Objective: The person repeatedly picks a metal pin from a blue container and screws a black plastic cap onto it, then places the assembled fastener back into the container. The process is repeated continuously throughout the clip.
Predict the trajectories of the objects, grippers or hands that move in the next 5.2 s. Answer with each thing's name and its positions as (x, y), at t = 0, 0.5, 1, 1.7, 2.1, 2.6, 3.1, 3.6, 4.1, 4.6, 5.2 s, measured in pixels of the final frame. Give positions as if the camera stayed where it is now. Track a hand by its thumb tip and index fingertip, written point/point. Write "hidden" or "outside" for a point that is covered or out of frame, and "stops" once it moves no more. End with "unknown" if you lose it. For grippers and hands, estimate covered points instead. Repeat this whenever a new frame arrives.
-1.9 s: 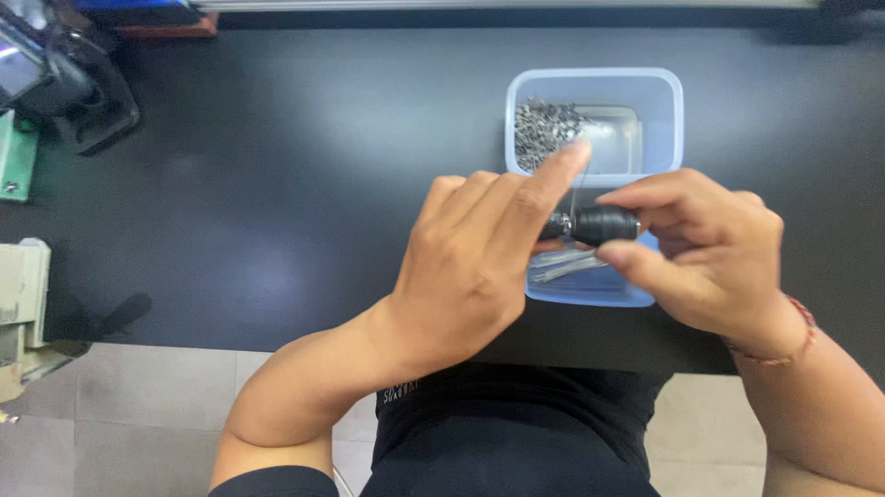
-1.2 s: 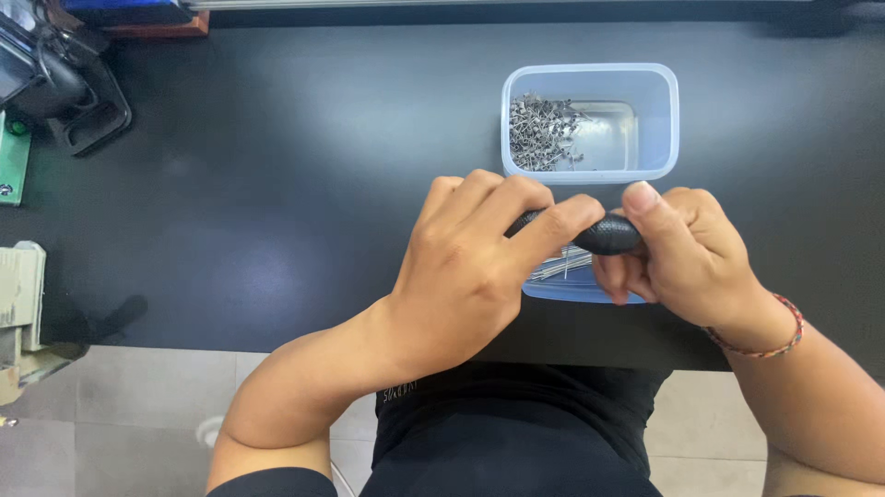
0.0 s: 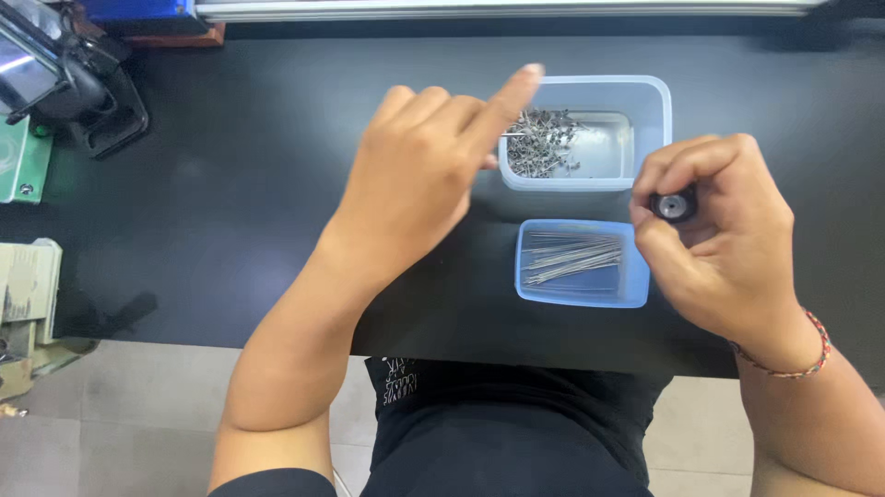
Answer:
black handle with metal rod: (510, 196) (506, 179) (513, 252) (537, 260) (526, 223) (532, 225) (509, 222) (516, 225) (518, 227) (520, 234) (510, 202)
black oval winding cap: (673, 206) (684, 231) (694, 256) (673, 213) (600, 225) (569, 223) (593, 231) (598, 238) (603, 240) (607, 249) (609, 210)
thin metal pin: hidden hidden hidden (579, 218) (533, 193) (546, 203) (552, 279) (556, 274) (558, 269) (564, 262) hidden
left hand: (471, 138)/(531, 75) (503, 196)/(539, 137) (531, 276)/(549, 246) (552, 283)/(575, 255) (520, 227)/(532, 210) (529, 225)/(540, 209) (505, 210)/(563, 202) (489, 223)/(571, 212) (500, 222)/(576, 216) (500, 227)/(579, 224) (524, 233)/(558, 129)
right hand: (656, 215)/(675, 193) (583, 270)/(610, 271) (626, 244)/(638, 250) (593, 217)/(581, 220) (599, 239)/(615, 193) (601, 232)/(571, 232) (615, 183)/(607, 291) (613, 187)/(592, 291) (627, 196)/(608, 292) (628, 203)/(623, 307) (584, 229)/(603, 193)

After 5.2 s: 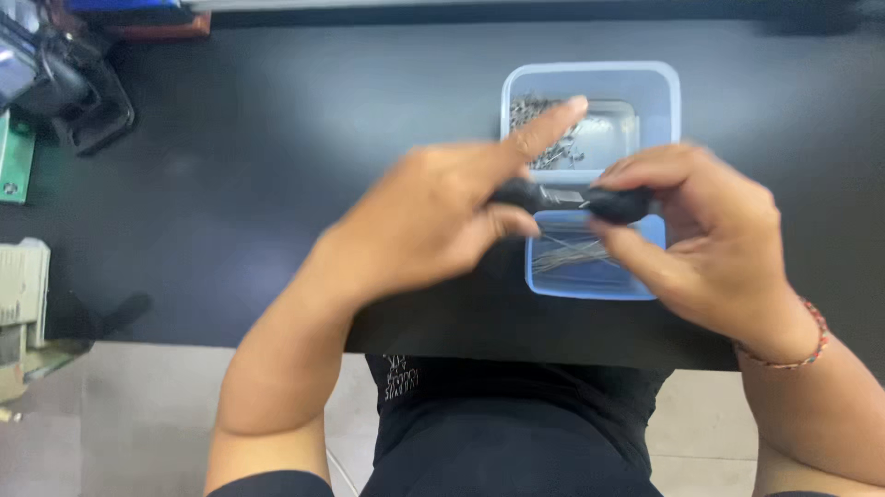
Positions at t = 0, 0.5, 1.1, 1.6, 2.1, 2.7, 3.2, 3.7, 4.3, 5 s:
black handle with metal rod: (516, 195) (489, 145) (542, 266) (541, 224) (539, 223) (533, 233) (554, 230) (575, 228) (538, 220) (492, 133)
black oval winding cap: (618, 203) hidden hidden (641, 240) (585, 223) (626, 233) (628, 227) (623, 228) (625, 232) (692, 203)
thin metal pin: hidden hidden (612, 230) (553, 193) (555, 179) (579, 280) (587, 259) (588, 243) hidden hidden
left hand: (529, 227)/(569, 117) (494, 166)/(519, 93) (562, 299)/(576, 261) (536, 229)/(551, 211) (541, 226)/(553, 204) (542, 216)/(607, 211) (554, 202)/(629, 177) (578, 212)/(620, 162) (538, 211)/(604, 211) (477, 142)/(518, 88)
right hand: (592, 222)/(612, 185) (618, 257)/(622, 274) (599, 228)/(602, 244) (635, 259)/(615, 247) (610, 234)/(598, 218) (645, 179)/(633, 291) (656, 168)/(646, 279) (656, 186)/(626, 295) (652, 182)/(630, 295) (659, 203)/(690, 200)

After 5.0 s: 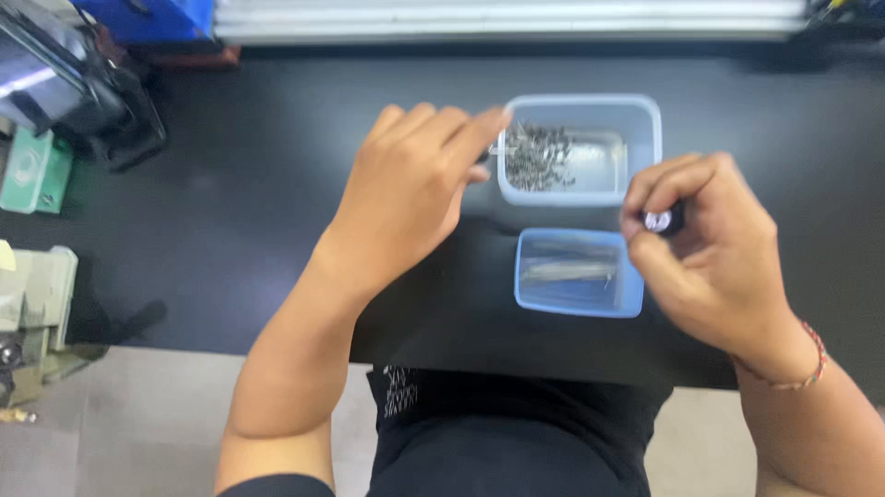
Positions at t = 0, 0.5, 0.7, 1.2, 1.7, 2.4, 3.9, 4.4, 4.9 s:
black handle with metal rod: (484, 155) (524, 199) (521, 208) (520, 273) (525, 271) (523, 225) (530, 204) (511, 167) (525, 197)
black oval winding cap: (662, 218) hidden hidden hidden hidden (592, 225) (610, 214) (589, 180) (603, 209)
thin metal pin: hidden hidden hidden (582, 273) (586, 234) (532, 189) (584, 225) (561, 187) hidden
left hand: (471, 162)/(506, 115) (496, 203)/(537, 189) (513, 212)/(545, 190) (546, 299)/(555, 267) (547, 299)/(571, 270) (519, 223)/(531, 210) (529, 202)/(583, 193) (526, 176)/(570, 154) (514, 203)/(586, 187)
right hand: (634, 218)/(659, 215) (613, 264)/(609, 282) (600, 270)/(593, 280) (614, 255)/(599, 269) (587, 254)/(583, 258) (594, 244)/(601, 218) (636, 220)/(630, 177) (624, 158)/(596, 154) (641, 181)/(610, 245)

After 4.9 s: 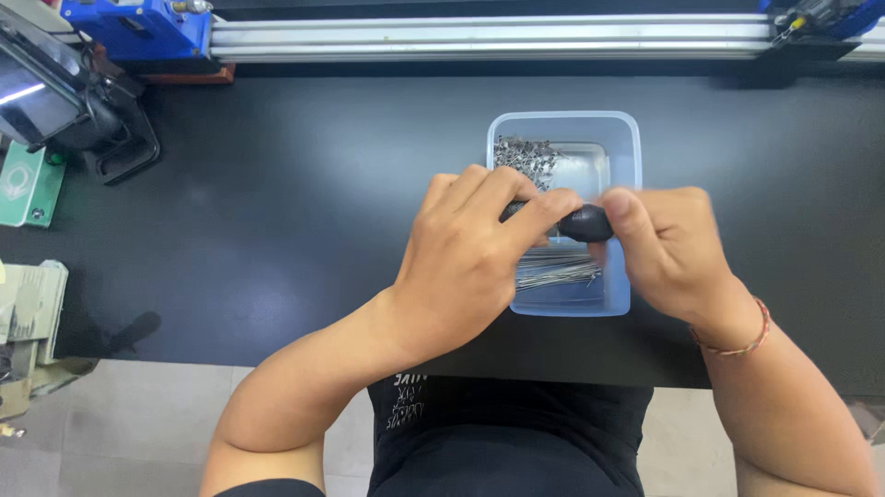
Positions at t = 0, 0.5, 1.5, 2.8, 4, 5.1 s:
black handle with metal rod: (514, 211) (511, 209) (516, 248) (520, 205) (503, 212) (504, 216)
thin metal pin: hidden hidden (602, 217) (527, 167) (548, 258) (555, 234)
left hand: (504, 217)/(570, 202) (522, 236)/(553, 143) (542, 281)/(549, 246) (513, 203)/(528, 190) (501, 205)/(546, 199) (516, 210)/(559, 208)
right hand: (620, 196)/(594, 256) (577, 240)/(595, 210) (594, 237)/(578, 250) (591, 232)/(603, 201) (589, 238)/(592, 182) (579, 251)/(598, 211)

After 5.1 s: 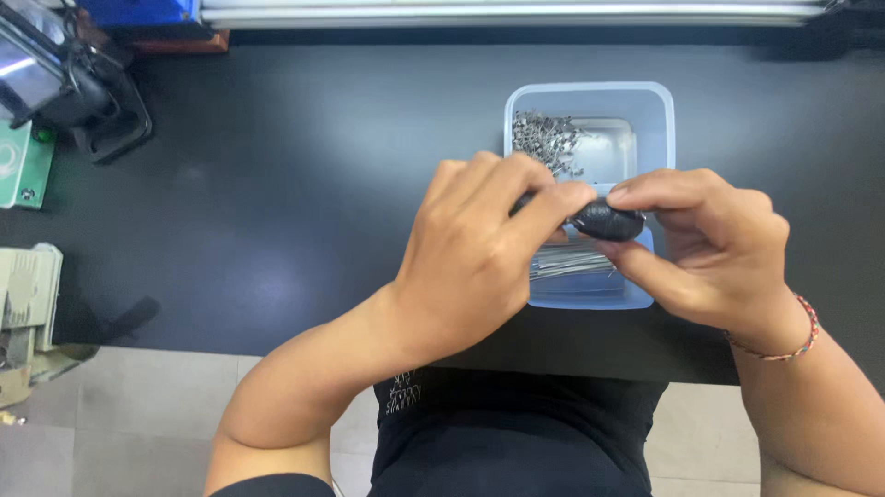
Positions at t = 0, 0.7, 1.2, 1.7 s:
black handle with metal rod: (521, 204) (508, 168) (500, 146) (528, 185)
left hand: (535, 198)/(585, 196) (521, 184)/(602, 151) (469, 145)/(501, 130) (511, 186)/(554, 159)
right hand: (601, 241)/(625, 198) (584, 246)/(604, 196) (570, 279)/(603, 275) (597, 263)/(610, 279)

